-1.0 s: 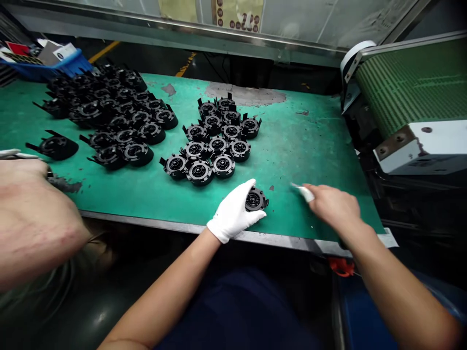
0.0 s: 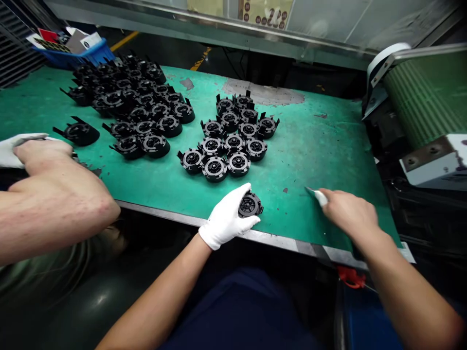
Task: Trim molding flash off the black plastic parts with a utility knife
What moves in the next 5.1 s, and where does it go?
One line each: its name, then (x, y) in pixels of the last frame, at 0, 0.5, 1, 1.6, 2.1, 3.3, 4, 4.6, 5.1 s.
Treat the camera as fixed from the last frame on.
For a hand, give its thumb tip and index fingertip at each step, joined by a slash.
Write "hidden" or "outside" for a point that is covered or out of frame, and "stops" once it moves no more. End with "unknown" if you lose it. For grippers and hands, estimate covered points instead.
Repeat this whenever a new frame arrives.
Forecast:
round black plastic part: (250, 205) (254, 211) (255, 211) (257, 213) (259, 215) stops
slim metal utility knife: (314, 193) (266, 221) (268, 221) (271, 221) (281, 220) (273, 220) (274, 224) (274, 218) (275, 222)
left hand: (257, 220)/(250, 185) (269, 229)/(258, 189) (272, 228)/(258, 192) (274, 227)/(258, 192) (268, 238)/(268, 190) (279, 234)/(263, 195) stops
right hand: (319, 205)/(311, 197) (280, 231)/(269, 219) (281, 232)/(272, 218) (285, 238)/(274, 220) (293, 231)/(283, 221) (287, 227)/(279, 217) (283, 240)/(277, 241) (289, 231)/(287, 234) (292, 230)/(289, 235)

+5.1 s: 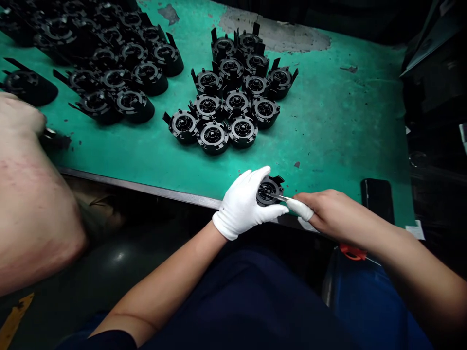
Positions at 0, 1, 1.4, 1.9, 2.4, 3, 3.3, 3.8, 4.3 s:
slim metal utility knife: (283, 198) (288, 191) (286, 185) (292, 196) (281, 202) (293, 192) (288, 195) (286, 203) (288, 175)
left hand: (288, 213)/(271, 168) (292, 211)/(266, 167) (291, 209)/(267, 169) (291, 209)/(267, 170) (291, 209)/(267, 170) (284, 231)/(260, 181) (283, 215)/(273, 170) (290, 216)/(271, 175) (281, 232)/(262, 194)
right hand: (303, 207)/(298, 212) (304, 201)/(289, 192) (309, 193)/(292, 186) (310, 210)/(293, 204) (301, 216)/(286, 208) (306, 202)/(291, 189) (308, 211)/(290, 195) (304, 219)/(290, 203) (291, 191)/(282, 183)

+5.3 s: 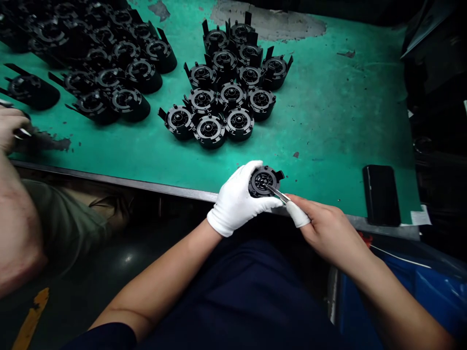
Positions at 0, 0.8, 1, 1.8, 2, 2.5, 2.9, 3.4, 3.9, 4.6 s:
slim metal utility knife: (282, 196) (281, 187) (281, 187) (286, 192) (294, 188) (280, 188) (283, 183) (282, 202) (281, 195) (292, 189)
left hand: (283, 202)/(264, 164) (286, 204)/(262, 166) (286, 201)/(264, 166) (291, 198)/(264, 174) (287, 201)/(265, 170) (267, 201)/(269, 156) (274, 201)/(270, 162) (288, 203)/(265, 165) (288, 203)/(265, 165) (268, 195)/(270, 156)
right hand: (297, 211)/(282, 196) (292, 196)/(286, 184) (293, 197)/(286, 185) (298, 204)/(292, 194) (303, 200)/(296, 191) (297, 193)/(284, 186) (299, 190)/(289, 183) (295, 212)/(282, 208) (298, 207)/(283, 198) (310, 203)/(292, 195)

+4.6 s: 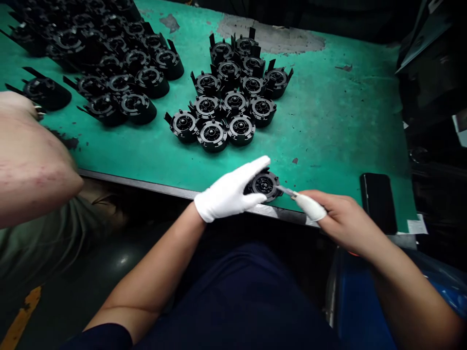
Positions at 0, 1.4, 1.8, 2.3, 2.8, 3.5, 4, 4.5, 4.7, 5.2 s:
round black plastic part: (265, 186) (252, 187) (253, 187) (253, 188) (252, 190) (254, 189) (244, 182) (242, 183) (244, 181) (234, 178)
slim metal utility knife: (290, 193) (267, 189) (268, 189) (279, 188) (273, 197) (266, 201) (255, 209) (242, 218) (246, 213) (329, 183)
left hand: (267, 198)/(269, 162) (266, 196)/(247, 165) (265, 194)/(248, 167) (266, 199)/(252, 168) (262, 204)/(259, 168) (263, 210)/(268, 173) (257, 194)/(238, 165) (257, 192)/(238, 165) (261, 193)/(237, 166) (234, 188)/(231, 153)
right hand: (307, 208)/(290, 199) (277, 199)/(271, 189) (279, 198)/(272, 188) (285, 199)/(281, 195) (293, 211)/(273, 197) (285, 208)/(269, 206) (256, 224)/(249, 218) (246, 223)/(237, 234) (243, 222)/(239, 225) (323, 189)/(315, 188)

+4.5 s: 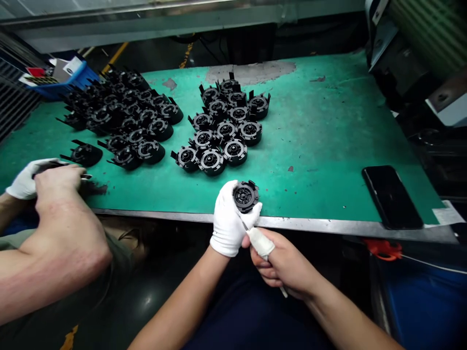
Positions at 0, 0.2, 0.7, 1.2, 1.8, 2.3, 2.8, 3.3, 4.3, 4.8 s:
round black plastic part: (245, 196) (246, 194) (234, 193) (229, 196) (232, 197) (232, 196) (233, 196) (247, 219) (261, 219) (260, 218)
slim metal utility knife: (247, 229) (253, 224) (322, 183) (251, 204) (257, 206) (258, 200) (256, 204) (276, 224) (270, 228) (283, 227)
left hand: (261, 203)/(238, 180) (264, 203)/(237, 181) (236, 202)/(228, 171) (245, 209)/(221, 175) (248, 208)/(224, 175) (247, 207)/(226, 175) (247, 206)/(227, 176) (232, 207)/(238, 189) (265, 228)/(257, 210) (264, 224)/(257, 209)
right hand: (251, 234)/(245, 246) (250, 234)/(247, 238) (318, 190)/(311, 191) (260, 209)/(253, 201) (265, 211)/(259, 204) (267, 206)/(261, 198) (267, 206)/(260, 199) (256, 238)/(255, 210) (277, 232)/(267, 242) (279, 231)/(270, 233)

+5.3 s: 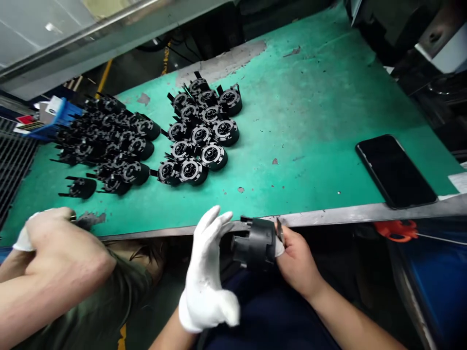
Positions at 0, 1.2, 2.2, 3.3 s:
round black plastic part: (255, 244) (234, 232) (235, 236) (235, 239)
slim metal utility knife: (279, 230) (248, 232) stops
right hand: (262, 238)/(253, 233) (254, 237)/(243, 235) (254, 236)/(251, 250) (254, 236)/(255, 252)

